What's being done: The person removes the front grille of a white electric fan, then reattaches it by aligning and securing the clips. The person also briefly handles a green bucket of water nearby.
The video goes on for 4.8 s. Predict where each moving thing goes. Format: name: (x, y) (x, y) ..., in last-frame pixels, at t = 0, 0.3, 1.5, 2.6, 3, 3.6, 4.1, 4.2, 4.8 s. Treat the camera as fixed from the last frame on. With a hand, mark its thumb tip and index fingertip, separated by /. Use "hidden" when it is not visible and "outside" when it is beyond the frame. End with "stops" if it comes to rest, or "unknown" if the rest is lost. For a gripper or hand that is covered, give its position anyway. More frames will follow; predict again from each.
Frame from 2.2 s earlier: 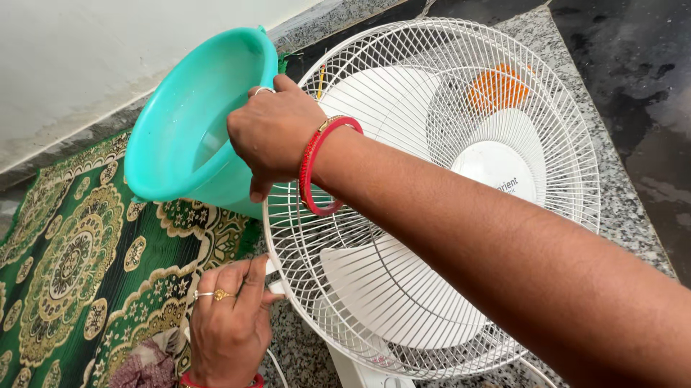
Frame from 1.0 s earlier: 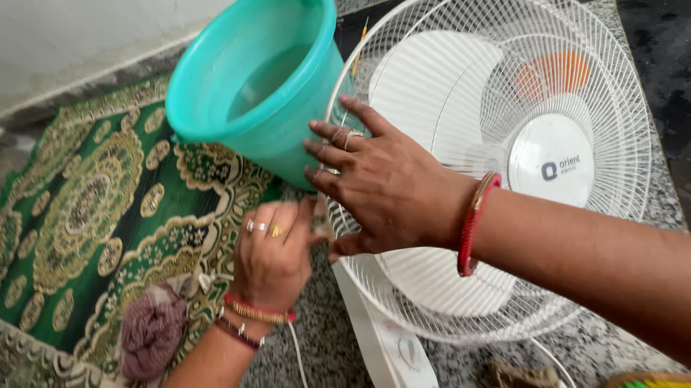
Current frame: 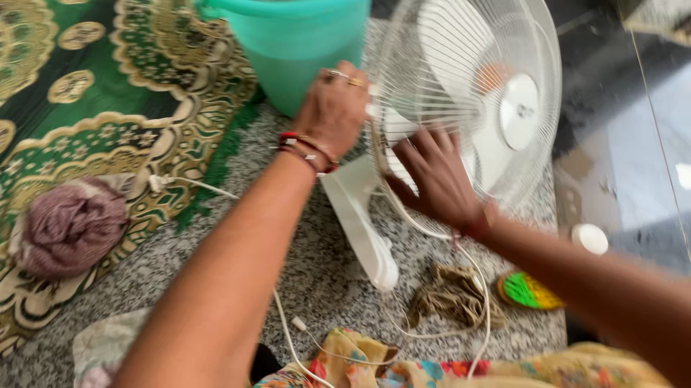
white electric fan with wire grille: (459, 124) (452, 123) (455, 104) (450, 106) (442, 108) (440, 101) (436, 108) (435, 110) (445, 114)
left hand: (356, 102)/(356, 89) (363, 106)/(359, 95) (345, 101)/(358, 76) (348, 97)/(358, 78) (349, 102)/(352, 84) (356, 103)/(354, 92) (360, 99)/(365, 79) stops
right hand: (385, 180)/(395, 154) (390, 212)/(381, 211) (380, 196)/(368, 194) (403, 218)/(398, 220) (446, 231)/(429, 226) (460, 228)/(438, 226) (462, 231)/(448, 231) (464, 231)/(448, 233) (538, 212)/(505, 205)

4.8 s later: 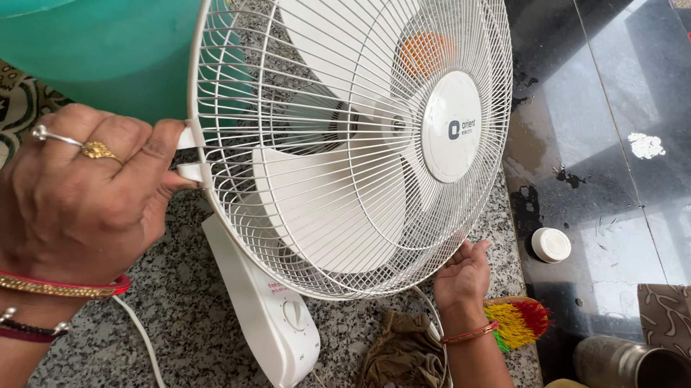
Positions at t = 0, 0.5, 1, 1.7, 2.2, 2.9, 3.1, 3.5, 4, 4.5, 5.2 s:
white electric fan with wire grille: (351, 140) (350, 138) (357, 139) (357, 143) (342, 190) (344, 196) (359, 186) (372, 171) (409, 162) (402, 158) (361, 83)
left hand: (176, 166)/(171, 127) (178, 170)/(171, 129) (183, 167)/(177, 126) (200, 194)/(190, 157) (167, 189)/(174, 194) (247, 227)/(219, 202) (269, 226)/(236, 196) (275, 230)/(249, 193) (280, 189)/(273, 170) (277, 185)/(241, 113) (271, 151)/(245, 77)
right hand: (492, 242)/(453, 231) (499, 236)/(459, 228) (472, 223)/(475, 222) (431, 209)/(478, 176) (169, 244)/(185, 180) (157, 251)/(163, 161) (173, 231)/(183, 158) (202, 219)/(214, 156) (228, 201)/(236, 140) (240, 199)/(223, 142) (260, 180)/(225, 36)

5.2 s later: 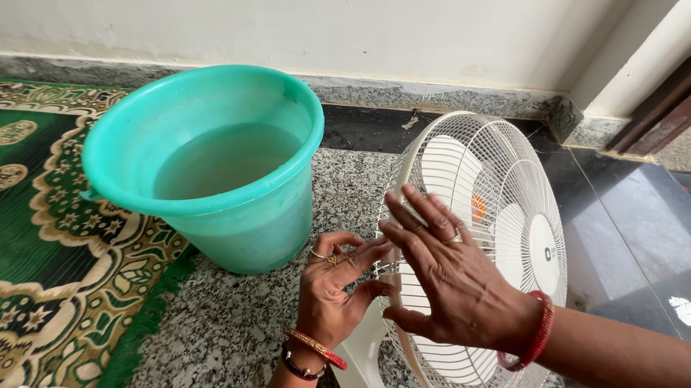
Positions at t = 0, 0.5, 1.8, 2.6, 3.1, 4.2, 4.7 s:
white electric fan with wire grille: (470, 253) (452, 237) (486, 251) (552, 261) (536, 252) (528, 257) (542, 210)
green plastic bucket: (216, 167) (216, 167) (216, 167) (187, 153) (184, 146) (176, 146) (193, 141)
left hand: (389, 286)/(390, 242) (388, 270)/(386, 234) (368, 188)/(358, 150) (181, 205)/(143, 193) (159, 207)/(131, 181) (136, 186)/(75, 165) (358, 178)/(372, 144)
right hand: (389, 311)/(385, 220) (379, 288)/(380, 228) (375, 274)/(392, 242) (406, 253)/(420, 225) (402, 220)/(428, 197) (411, 236)/(432, 212) (422, 207)/(435, 176)

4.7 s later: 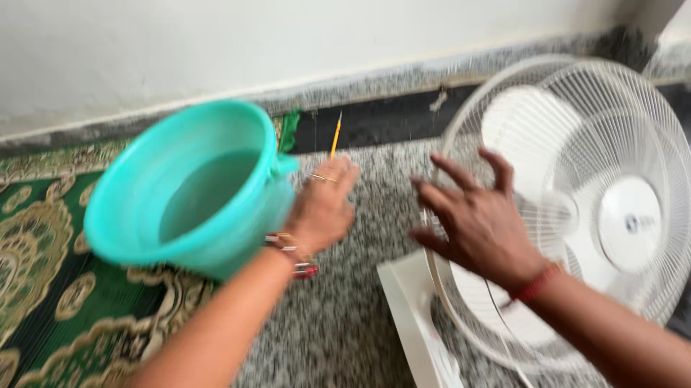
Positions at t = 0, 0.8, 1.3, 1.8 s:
white electric fan with wire grille: (556, 221) (504, 148) (482, 148) (499, 174)
left hand: (348, 205)/(354, 167) (340, 148)/(325, 139) (354, 156)/(323, 143) (371, 163)/(337, 132)
right hand: (410, 235)/(421, 195) (457, 169)/(469, 120) (451, 144)/(464, 101) (428, 135)/(453, 114)

